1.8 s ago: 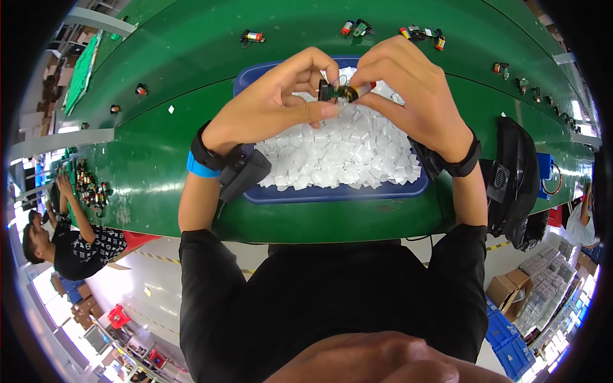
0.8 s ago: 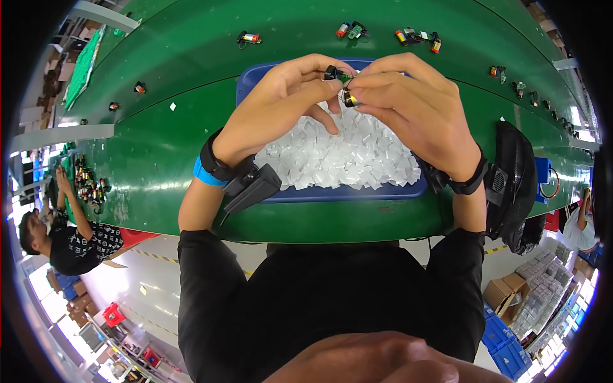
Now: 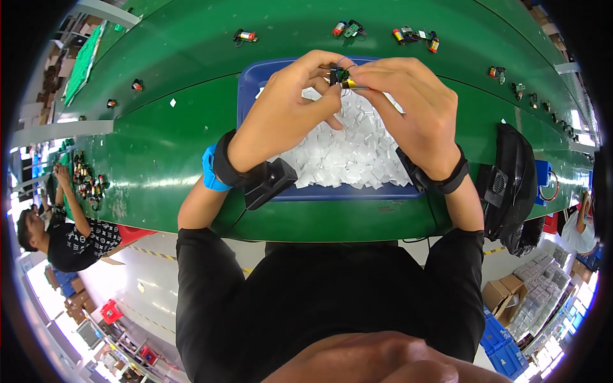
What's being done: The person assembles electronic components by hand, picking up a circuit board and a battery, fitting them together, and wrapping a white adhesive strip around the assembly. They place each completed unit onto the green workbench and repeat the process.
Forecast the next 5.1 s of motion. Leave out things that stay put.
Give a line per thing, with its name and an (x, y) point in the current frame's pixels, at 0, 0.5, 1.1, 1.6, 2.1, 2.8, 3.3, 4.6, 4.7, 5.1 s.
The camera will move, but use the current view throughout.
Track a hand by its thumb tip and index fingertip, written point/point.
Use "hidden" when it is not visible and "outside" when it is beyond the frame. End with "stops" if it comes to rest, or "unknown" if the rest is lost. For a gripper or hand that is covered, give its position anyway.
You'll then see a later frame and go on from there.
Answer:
circuit board with red-tipped battery: (343, 78) (350, 75) (345, 52) (349, 59) (348, 62) (349, 71) (335, 86) hidden hidden hidden
circuit board with red-tipped battery: (349, 29) (349, 29) (349, 29) (349, 29) (349, 29) (349, 29) (349, 29) (314, 24) (309, 26) (330, 49)
left hand: (338, 93)/(350, 68) (355, 93)/(358, 69) (341, 65)/(341, 40) (347, 76)/(341, 48) (348, 78)/(345, 49) (341, 72)/(348, 68) (346, 96)/(342, 91) (314, 31)/(314, 15) (312, 35)/(314, 20) (325, 43)/(315, 38)
right hand: (365, 89)/(364, 77) (371, 83)/(368, 70) (362, 82)/(370, 68) (366, 71)/(356, 58) (366, 68)/(351, 66) (368, 76)/(370, 52) (358, 102)/(348, 81) (359, 106)/(369, 99) (359, 105)/(369, 100) (363, 85)/(377, 71)

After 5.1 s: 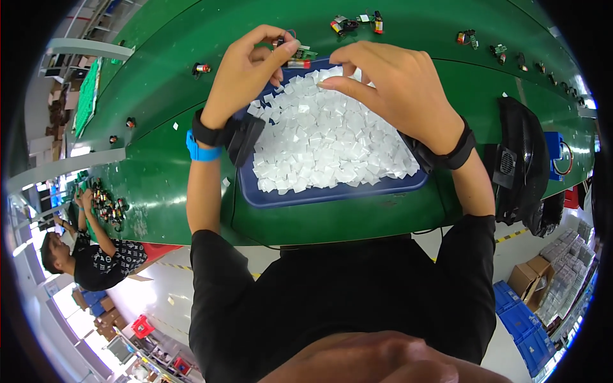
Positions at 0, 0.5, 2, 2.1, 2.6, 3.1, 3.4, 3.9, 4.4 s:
circuit board with red-tipped battery: (299, 56) (297, 81) (287, 55) (293, 59) (314, 72) (305, 86) (298, 85) (306, 79) (302, 74)
left hand: (295, 50)/(287, 47) (304, 90)/(296, 78) (282, 72)/(272, 53) (287, 77)/(278, 57) (312, 96)/(302, 70) (302, 88)/(304, 64) (305, 97)/(307, 65) (313, 96)/(310, 67) (308, 92)/(298, 60)
right hand: (335, 84)/(346, 67) (328, 83)/(325, 67) (345, 57)/(347, 49) (348, 51)/(349, 42) (334, 78)/(327, 53) (332, 100)/(325, 84) (331, 97)/(324, 83) (334, 77)/(334, 60) (325, 82)/(324, 66)

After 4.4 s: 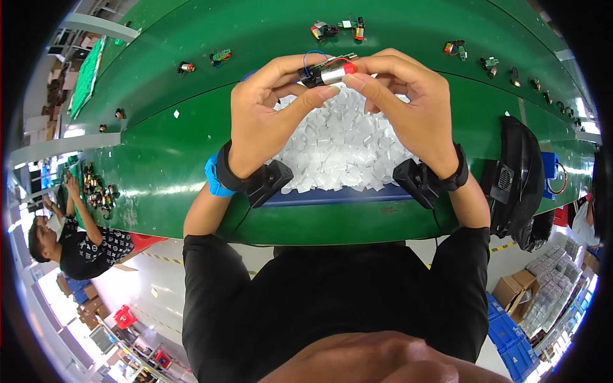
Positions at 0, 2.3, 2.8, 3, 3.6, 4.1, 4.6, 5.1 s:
circuit board with red-tipped battery: (329, 73) hidden (250, 51) stops
circuit board with red-tipped battery: (324, 31) (329, 36) (326, 75) (331, 76) (338, 72) (342, 68) (336, 61) (338, 73)
left hand: (331, 92)/(323, 58) (320, 30)/(320, 29) (304, 54)/(322, 65) (302, 59)/(320, 66) (325, 89)/(329, 55) (328, 84)/(325, 57) (321, 73)/(320, 52) (325, 80)/(328, 60)
right hand: (350, 84)/(349, 68) (379, 81)/(393, 63) (339, 100)/(351, 66) (348, 93)/(359, 58) (362, 72)/(367, 54) (359, 77)/(366, 70) (364, 73)/(369, 60) (359, 77)/(356, 53)

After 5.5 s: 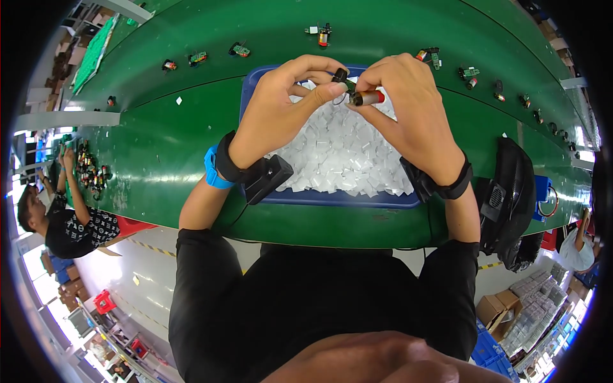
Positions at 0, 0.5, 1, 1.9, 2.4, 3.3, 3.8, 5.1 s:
circuit board with red-tipped battery: (356, 90) (338, 83) (335, 86) (343, 72) (344, 78) (349, 76) (350, 81) hidden
left hand: (341, 89)/(339, 68) (333, 72)/(340, 65) (331, 96)/(340, 73) (339, 89)/(337, 57) (339, 95)/(338, 62) (336, 78)/(351, 76) (333, 70)/(354, 80) (274, 27)/(283, 17)
right hand: (362, 103)/(367, 85) (360, 100)/(363, 86) (363, 98)/(364, 90) (358, 93)/(360, 81) (360, 90)/(346, 76) (354, 101)/(357, 90) (369, 84)/(375, 57) (353, 114)/(358, 100)

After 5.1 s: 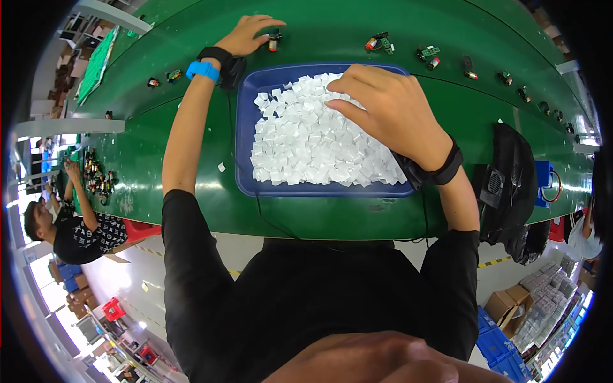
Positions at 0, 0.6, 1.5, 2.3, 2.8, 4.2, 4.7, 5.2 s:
circuit board with red-tipped battery: (274, 40) (300, 52) (312, 63) (311, 67) (320, 85) (314, 79) (313, 82) (309, 64)
left hand: (266, 33)/(274, 22) (295, 45)/(296, 42) (308, 74)/(314, 60) (318, 88)/(307, 71) (319, 91)/(316, 81) (309, 81)/(325, 68) (319, 98)/(325, 75) (310, 78)/(317, 58)
right hand: (338, 105)/(341, 91) (320, 99)/(322, 93) (342, 80)/(345, 75) (345, 82)/(347, 72) (331, 91)/(323, 71) (338, 97)/(337, 88) (344, 87)/(345, 80) (353, 78)/(364, 63)

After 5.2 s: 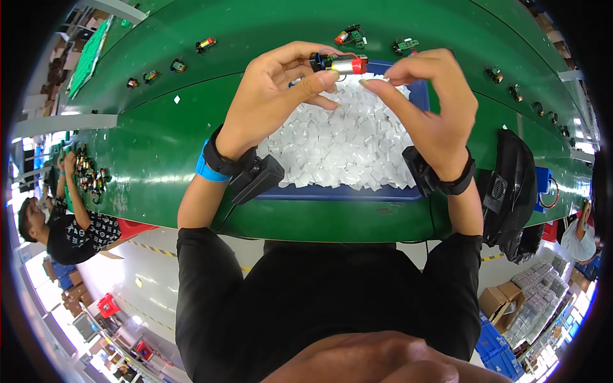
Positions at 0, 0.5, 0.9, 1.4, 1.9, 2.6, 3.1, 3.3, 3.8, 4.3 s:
circuit board with red-tipped battery: (339, 64) (349, 69) (345, 79) (353, 68) (350, 68) (350, 74) (290, 28) (275, 34) stops
circuit board with red-tipped battery: (351, 36) (351, 36) (351, 36) (351, 36) (351, 36) (351, 36) (351, 36) (351, 36) (350, 58) (344, 84)
left hand: (334, 79)/(341, 56) (342, 91)/(340, 55) (334, 87)/(342, 59) (339, 70)/(350, 64) (339, 77)/(343, 71) (339, 77)/(340, 80) (286, 28)/(284, 27) (272, 17)/(267, 9) (325, 42)/(326, 33) (335, 86)/(335, 73)
right hand: (380, 82)/(395, 69) (367, 74)/(350, 68) (362, 82)/(345, 81) (354, 91)/(358, 81) (355, 94)/(355, 83) (357, 91)/(359, 85) (361, 97)/(373, 89) (366, 92)/(379, 81) (367, 72)/(378, 50) (361, 87)/(364, 78)

